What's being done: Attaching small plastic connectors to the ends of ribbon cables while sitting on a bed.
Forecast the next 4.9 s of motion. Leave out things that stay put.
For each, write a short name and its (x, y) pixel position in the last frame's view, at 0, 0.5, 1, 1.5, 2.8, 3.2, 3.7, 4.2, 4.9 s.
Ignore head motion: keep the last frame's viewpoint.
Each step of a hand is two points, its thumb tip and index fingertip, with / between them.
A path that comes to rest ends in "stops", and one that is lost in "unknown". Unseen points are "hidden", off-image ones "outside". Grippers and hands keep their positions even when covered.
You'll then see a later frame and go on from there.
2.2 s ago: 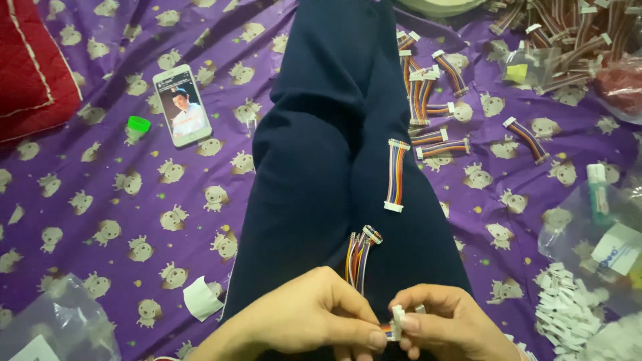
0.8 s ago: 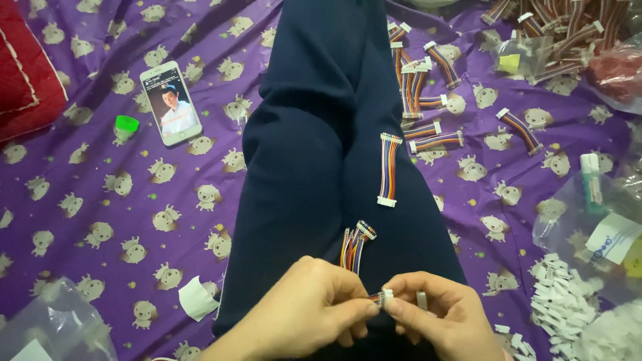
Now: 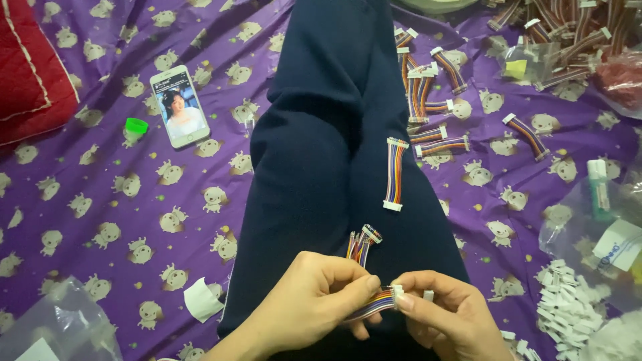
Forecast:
multicolored ribbon cable: (369, 305) (382, 299) (376, 303) (376, 292) (431, 105) stops
multicolored ribbon cable: (355, 250) (355, 250) (355, 250) (355, 250) (353, 270) (374, 261) (375, 267) (368, 290) (383, 298)
small white plastic connector: (398, 295) (400, 293) (387, 302) (388, 294) hidden (440, 89) stops
small white plastic connector: (428, 296) (431, 297) (415, 305) (412, 300) hidden hidden hidden hidden hidden
left hand: (381, 286)/(377, 314) (386, 307)/(364, 326) (378, 304)/(363, 322) (377, 299)/(359, 310) (351, 262)/(328, 287) (385, 299)/(399, 292) (399, 290)/(416, 287) (378, 264)/(392, 258) (407, 307)/(392, 342)
right hand: (397, 296)/(391, 289) (399, 294)/(392, 290) (384, 305)/(379, 299) (384, 300)/(379, 295) (358, 311)/(365, 314) (383, 311)/(371, 308) (385, 311)/(398, 337) (401, 311)/(390, 312) (390, 292)/(388, 297)

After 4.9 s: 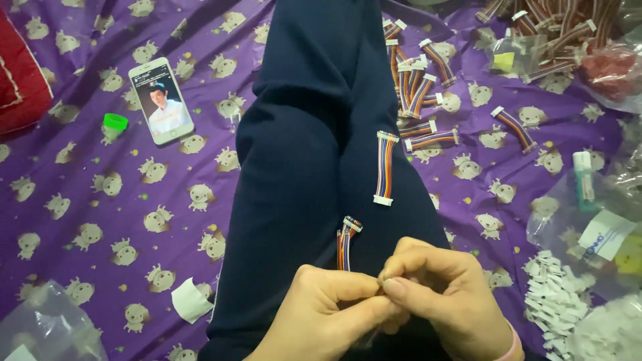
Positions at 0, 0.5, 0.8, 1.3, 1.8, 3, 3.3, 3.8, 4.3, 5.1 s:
multicolored ribbon cable: (381, 291) (379, 295) (377, 298) (376, 311) (377, 318) (380, 287) (384, 278) (376, 309) (391, 349) (379, 316)
small white plastic connector: hidden hidden hidden hidden hidden hidden hidden (389, 288) (386, 314) (393, 309)
left hand: (403, 299)/(389, 334) (404, 296)/(398, 323) (405, 295)/(401, 326) (403, 300)/(407, 320) (407, 306)/(407, 330) (387, 284)/(394, 299) (381, 284)/(392, 296) (376, 314)/(388, 325) (386, 347)/(398, 355) (377, 323)/(372, 339)
right hand: (386, 284)/(384, 289) (392, 282)/(384, 291) (384, 276)/(376, 285) (390, 286)/(383, 288) (390, 292)/(387, 297) (391, 267)/(377, 275) (400, 260)/(381, 256) (385, 289)/(363, 281) (388, 317)/(381, 313) (393, 311)/(381, 307)

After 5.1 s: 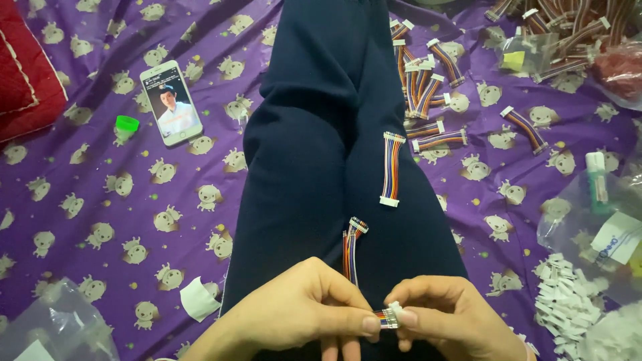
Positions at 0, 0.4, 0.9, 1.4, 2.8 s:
multicolored ribbon cable: (381, 319) (376, 316) (371, 314) (371, 310) (372, 304)
small white plastic connector: (396, 312) (390, 310) (384, 311) (381, 307) (383, 298)
left hand: (379, 325)/(374, 342) (377, 323)/(364, 342) (376, 320)/(362, 341) (376, 321)/(369, 341) (374, 311)/(355, 338)
right hand: (396, 314)/(385, 309) (392, 315)/(378, 302) (388, 316)/(377, 303) (381, 315)/(375, 305) (382, 308)/(375, 297)

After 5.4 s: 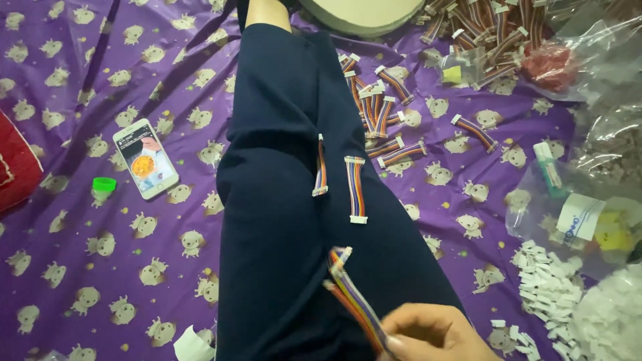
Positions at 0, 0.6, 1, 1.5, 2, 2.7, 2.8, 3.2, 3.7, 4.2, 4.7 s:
multicolored ribbon cable: (359, 311) (349, 292) (348, 284) (355, 309) (365, 321) (359, 319) (363, 338) (363, 354) (373, 338) (367, 331) (367, 328)
small white plastic connector: hidden hidden hidden hidden hidden (377, 300) (375, 315) (372, 341) (385, 328) (386, 328) (384, 320)
right hand: (393, 340)/(385, 338) (374, 338)/(361, 339) (376, 335)/(378, 347) (390, 308)/(370, 303) (373, 304)/(361, 319) (375, 310)/(360, 263) (369, 317)/(352, 274) (376, 344)/(355, 332) (388, 331)/(375, 322) (387, 329)/(376, 320) (385, 325)/(374, 313)

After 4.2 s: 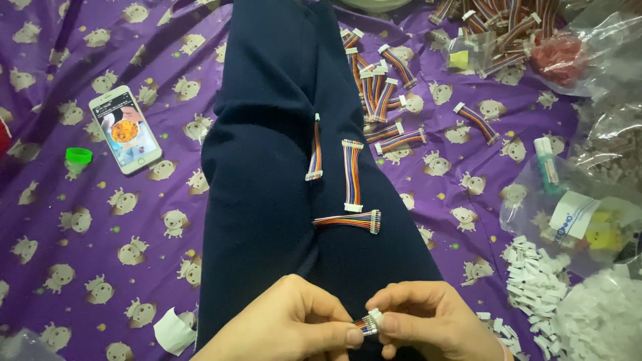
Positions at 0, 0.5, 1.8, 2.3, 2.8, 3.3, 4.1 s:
small white plastic connector: (376, 318) (374, 310) (371, 310) (370, 323) (370, 321) (368, 316) (366, 326)
right hand: (378, 319)/(367, 310) (376, 315)/(364, 303) (375, 316)/(365, 304) (375, 329)/(365, 318) (375, 328)/(367, 314) (373, 324)/(361, 311) (371, 330)/(362, 319)

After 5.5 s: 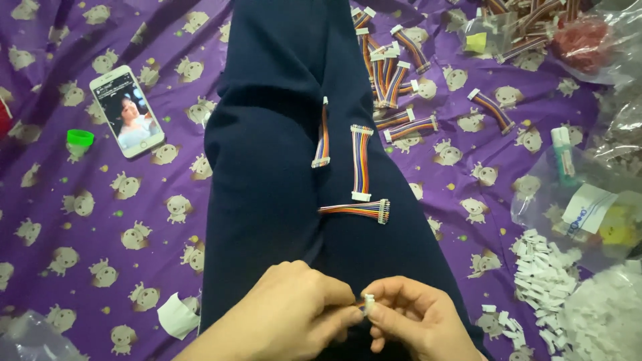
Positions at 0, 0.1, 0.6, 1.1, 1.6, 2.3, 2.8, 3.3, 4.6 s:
multicolored ribbon cable: (358, 306) (356, 305) (356, 300) (359, 292) (347, 133) (341, 129) stops
multicolored ribbon cable: (354, 210) (354, 210) (354, 210) (354, 210) (379, 208) (385, 246) (392, 284) (378, 265) (383, 301)
small white plastic connector: (369, 303) (366, 303) (369, 300) (370, 291) (366, 112) (364, 106) stops
left hand: (360, 308)/(337, 325) (359, 308)/(340, 333) (346, 302)/(338, 310) (342, 308)/(344, 306) (366, 197)/(368, 189) (380, 263)/(392, 255) (391, 309)/(401, 284) (405, 301)/(417, 288) (404, 301)/(389, 332)
right hand: (367, 308)/(362, 297) (366, 312)/(360, 300) (368, 307)/(361, 294) (369, 297)/(362, 285) (462, 273)/(448, 267) (483, 291)/(484, 288) (405, 319)/(388, 316) (386, 311)/(383, 327) (400, 276)/(377, 289)

